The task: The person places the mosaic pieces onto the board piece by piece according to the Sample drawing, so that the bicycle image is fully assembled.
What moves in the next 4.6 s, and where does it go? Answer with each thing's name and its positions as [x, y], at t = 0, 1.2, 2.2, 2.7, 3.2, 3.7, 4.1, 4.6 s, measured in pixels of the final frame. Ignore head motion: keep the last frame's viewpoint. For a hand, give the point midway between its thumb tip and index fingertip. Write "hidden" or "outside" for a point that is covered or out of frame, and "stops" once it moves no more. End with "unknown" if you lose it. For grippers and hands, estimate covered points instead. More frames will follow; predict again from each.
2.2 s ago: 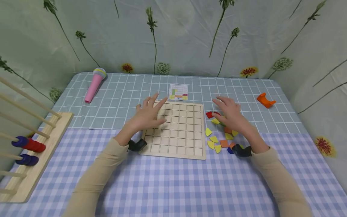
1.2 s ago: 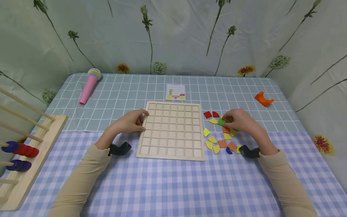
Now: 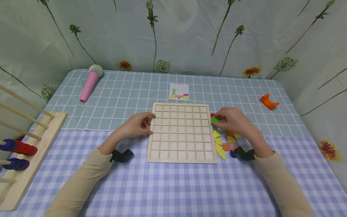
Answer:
green square tile: [215, 121] [173, 121] [166, 121] stops
right hand: [213, 122] [173, 123] [173, 121] [204, 119] [230, 118] [239, 120] [237, 121] [232, 120]

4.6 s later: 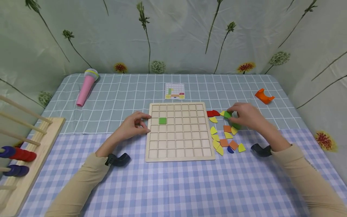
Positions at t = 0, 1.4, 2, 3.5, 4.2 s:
green square tile: [228, 115] [179, 123] [167, 128] [163, 127] [163, 127]
right hand: [227, 116] [179, 125] [167, 129] [196, 125] [229, 126]

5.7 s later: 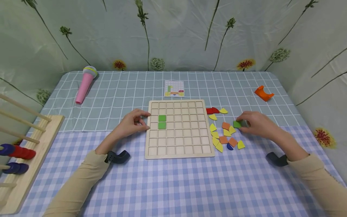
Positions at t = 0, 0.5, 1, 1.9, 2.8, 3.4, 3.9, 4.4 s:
green square tile: [237, 124] [224, 123] [202, 124] [174, 131] [161, 133] stops
right hand: [237, 126] [225, 125] [202, 125] [174, 132] [162, 135] [172, 129] [198, 123] [222, 114]

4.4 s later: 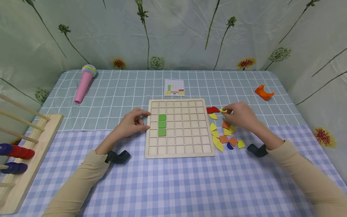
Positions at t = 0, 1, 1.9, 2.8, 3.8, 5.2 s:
yellow quarter-circle tile: [223, 110] [221, 107] [209, 109] [182, 115] [169, 117] [170, 116]
right hand: [222, 114] [220, 108] [208, 110] [179, 115] [169, 118] [202, 116]

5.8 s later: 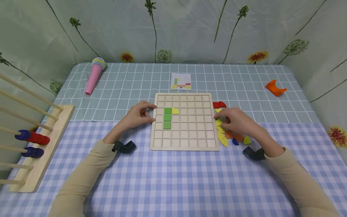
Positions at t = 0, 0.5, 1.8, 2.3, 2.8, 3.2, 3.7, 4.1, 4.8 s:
yellow quarter-circle tile: [219, 122] [218, 122] [188, 122] [173, 127] [162, 131] [159, 133] stops
right hand: [217, 122] [218, 123] [188, 122] [171, 128] [163, 133] [159, 134] [158, 135] [162, 133] [191, 126]

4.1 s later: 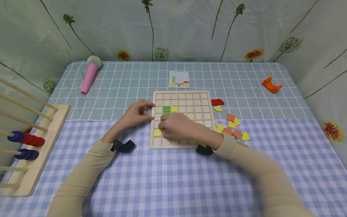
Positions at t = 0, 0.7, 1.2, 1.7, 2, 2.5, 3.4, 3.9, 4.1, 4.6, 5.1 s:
yellow quarter-circle tile: [219, 127] hidden hidden [220, 126] [220, 126] [212, 127] [181, 133] [166, 138] [161, 140] [157, 141] [156, 140]
right hand: [162, 132] [190, 124] [210, 123] [220, 127] [220, 128] [211, 129] [180, 134] [167, 140] [163, 142] [159, 142] [153, 141]

